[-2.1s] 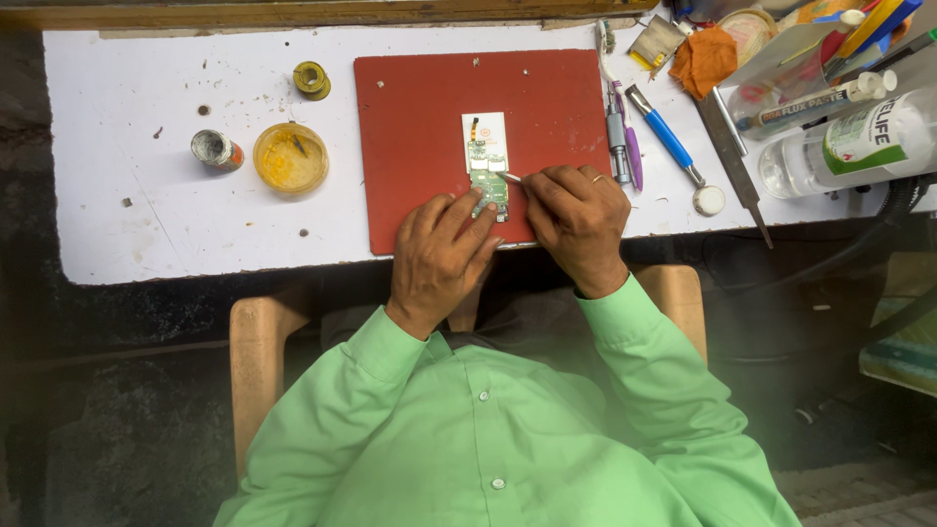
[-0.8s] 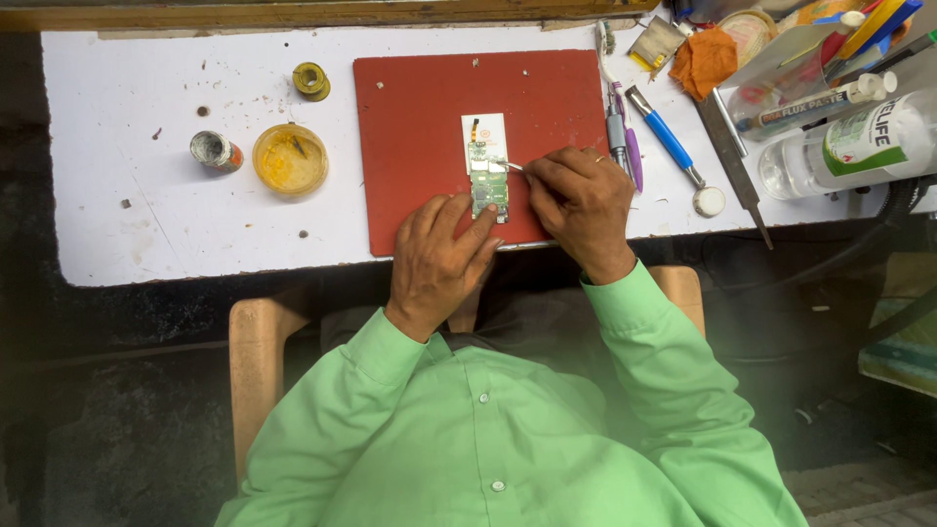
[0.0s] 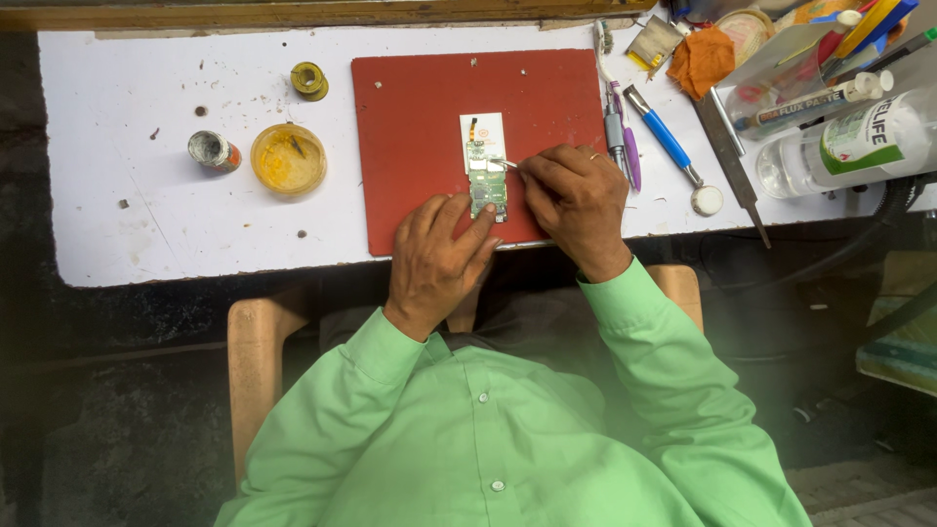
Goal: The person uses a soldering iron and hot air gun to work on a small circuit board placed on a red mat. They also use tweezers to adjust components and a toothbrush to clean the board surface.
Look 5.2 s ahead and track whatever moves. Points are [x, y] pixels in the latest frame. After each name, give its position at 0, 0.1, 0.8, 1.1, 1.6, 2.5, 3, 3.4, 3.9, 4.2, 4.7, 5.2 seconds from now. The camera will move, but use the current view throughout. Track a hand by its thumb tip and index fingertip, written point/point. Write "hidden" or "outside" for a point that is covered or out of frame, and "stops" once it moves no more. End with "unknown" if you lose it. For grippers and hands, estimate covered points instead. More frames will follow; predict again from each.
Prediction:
metal tweezers: [511, 164] [511, 162] [501, 161] [497, 176] [597, 103] [604, 98] [608, 117] stops
purple and white toothbrush: [616, 105] [616, 105] [616, 105] [616, 105] [616, 105] [616, 105] [616, 105] [616, 105] [616, 105] [626, 100] [636, 105] [628, 108]
left hand: [495, 240]/[490, 207] [495, 240]/[490, 207] [496, 240]/[490, 207] [496, 240]/[491, 207] [493, 239]/[485, 201] [475, 245]/[468, 214] [447, 193]/[447, 157] [460, 189]/[462, 150] [452, 175]/[477, 145] [456, 179]/[474, 159] [483, 218]/[476, 156] [483, 223]/[475, 151]
right hand: [526, 169]/[527, 164] [525, 169]/[525, 162] [515, 169]/[515, 163] [513, 181]/[513, 173] [608, 124]/[604, 110] [597, 124]/[607, 123] [527, 182]/[515, 155] [522, 188]/[501, 159] [626, 107]/[638, 93] [621, 113]/[639, 92] [632, 124]/[649, 108] [628, 139]/[648, 108]

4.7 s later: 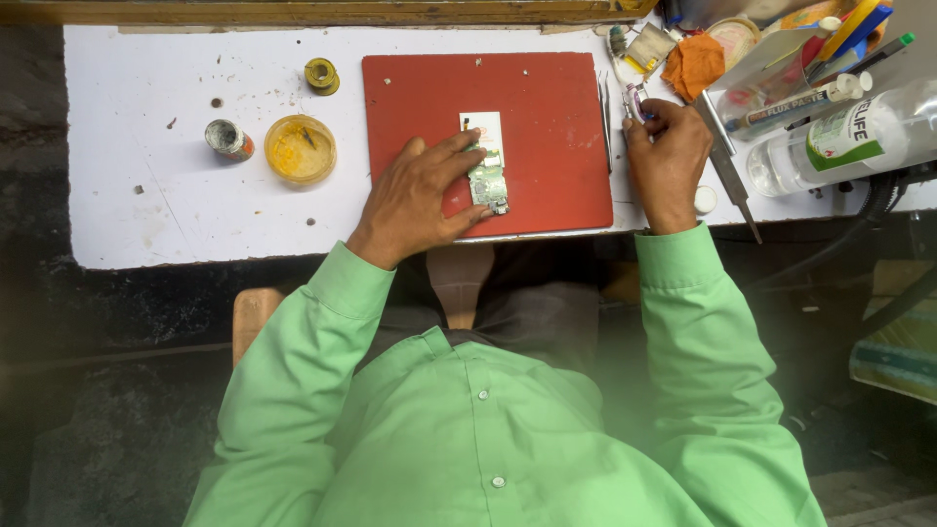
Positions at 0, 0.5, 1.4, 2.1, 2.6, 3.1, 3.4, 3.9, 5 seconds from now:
purple and white toothbrush: [632, 102] [625, 105] [547, 171] [519, 176] [570, 169] outside hidden hidden hidden
left hand: [484, 215]/[478, 155] [484, 219]/[477, 149] [479, 222]/[486, 169] [480, 230]/[488, 174] [482, 225]/[488, 171] [458, 220]/[468, 166] stops
right hand: [628, 128]/[644, 113] [624, 142]/[643, 112] [593, 167]/[600, 184] [586, 176]/[596, 194] [623, 166]/[636, 198] outside outside outside unknown

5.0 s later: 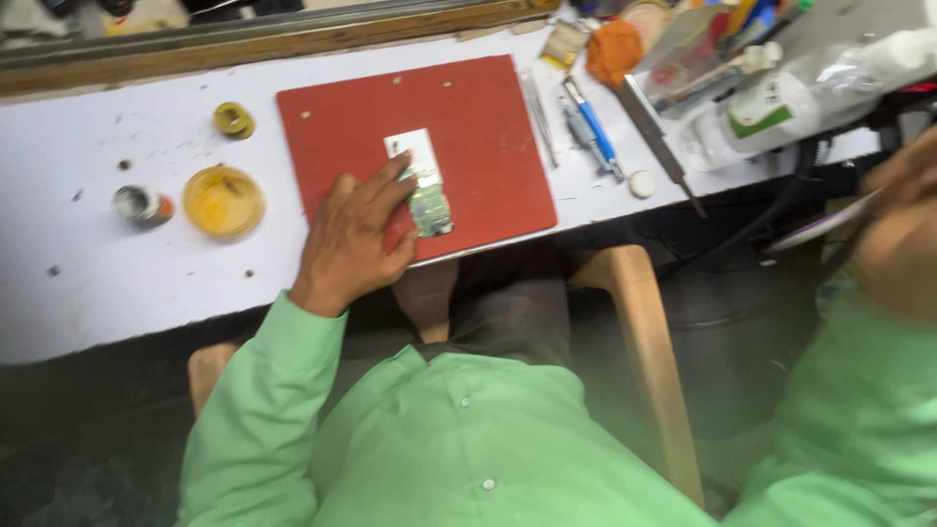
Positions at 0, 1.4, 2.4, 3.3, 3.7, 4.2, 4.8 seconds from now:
purple and white toothbrush: hidden [509, 198] [485, 204] [455, 241] [457, 242] [465, 256] [465, 258]
left hand: [410, 233]/[410, 183] [421, 235]/[424, 183] [425, 235]/[425, 183] [421, 213]/[427, 185] stops

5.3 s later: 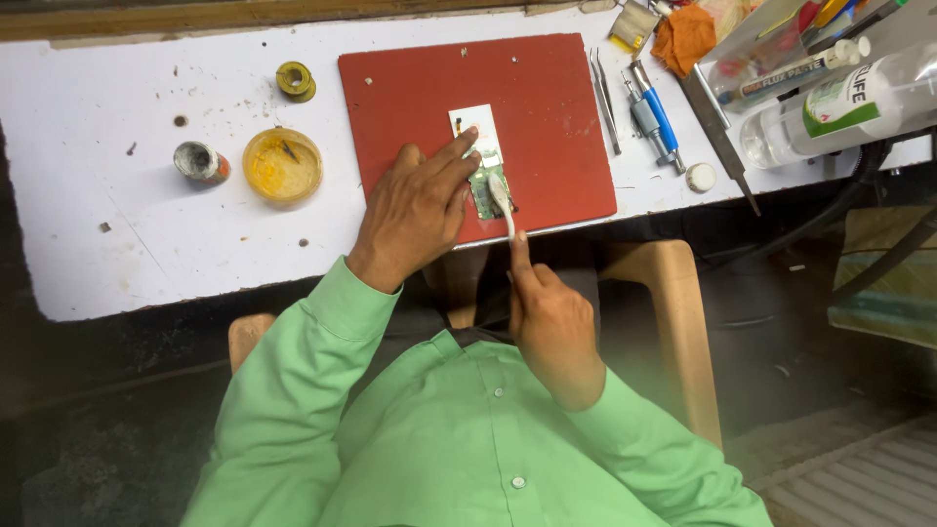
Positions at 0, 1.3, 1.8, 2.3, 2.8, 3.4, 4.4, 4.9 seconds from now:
purple and white toothbrush: [512, 233] [523, 260] [516, 253] [546, 238] [538, 187] [513, 145] [516, 144] [543, 165]
left hand: [464, 190]/[473, 163] [463, 191]/[475, 162] [465, 193]/[475, 164] [466, 194]/[473, 160] [483, 214]/[479, 182] stops
right hand: [520, 294]/[521, 244] [534, 304]/[526, 256] [534, 303]/[530, 253] [564, 284]/[554, 237] [579, 215]/[545, 181] [552, 168]/[522, 145] [561, 155]/[531, 136] [573, 179]/[540, 158]

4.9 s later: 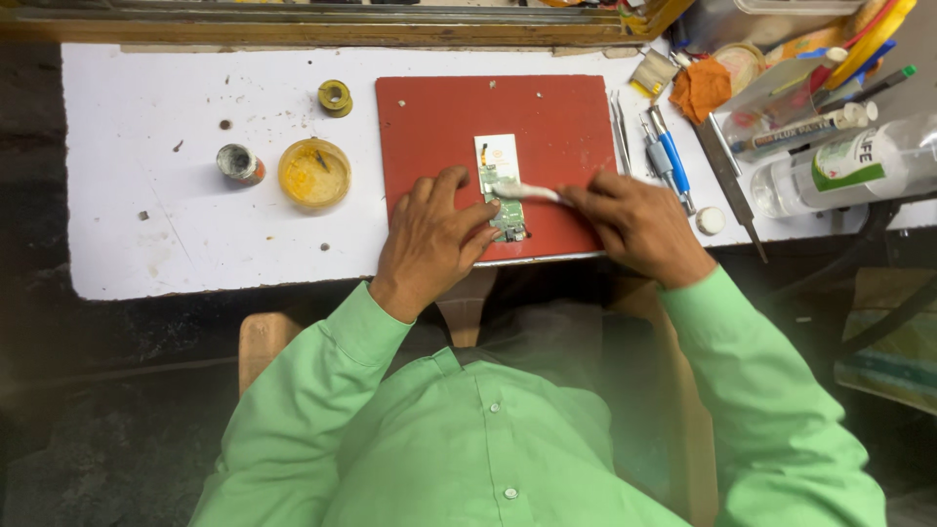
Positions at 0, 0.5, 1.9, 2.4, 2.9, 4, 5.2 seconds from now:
purple and white toothbrush: [558, 196] [543, 195] [535, 251] [526, 215] [512, 233] [507, 239] [644, 143]
left hand: [494, 235]/[493, 209] [494, 234]/[494, 209] [492, 234]/[492, 215] [489, 235]/[490, 217] [492, 233]/[477, 173] [495, 251]/[479, 185] [478, 249]/[459, 184]
right hand: [586, 212]/[556, 190] [575, 212]/[546, 189] [542, 289]/[538, 235] [541, 266]/[537, 221] [527, 285]/[520, 237] [513, 296]/[516, 245] [822, 197]/[814, 195]

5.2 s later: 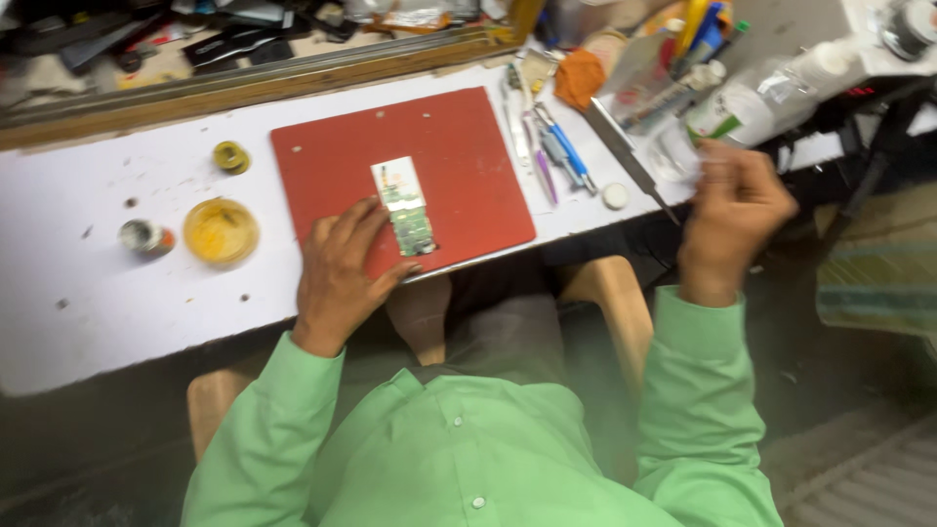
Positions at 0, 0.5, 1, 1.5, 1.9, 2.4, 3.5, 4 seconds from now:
black hot air gun with hose: hidden hidden hidden [701, 263] [577, 261] [536, 217] [541, 236] [551, 218]
right hand: [716, 152]/[710, 151] [903, 184]/[837, 167] unknown

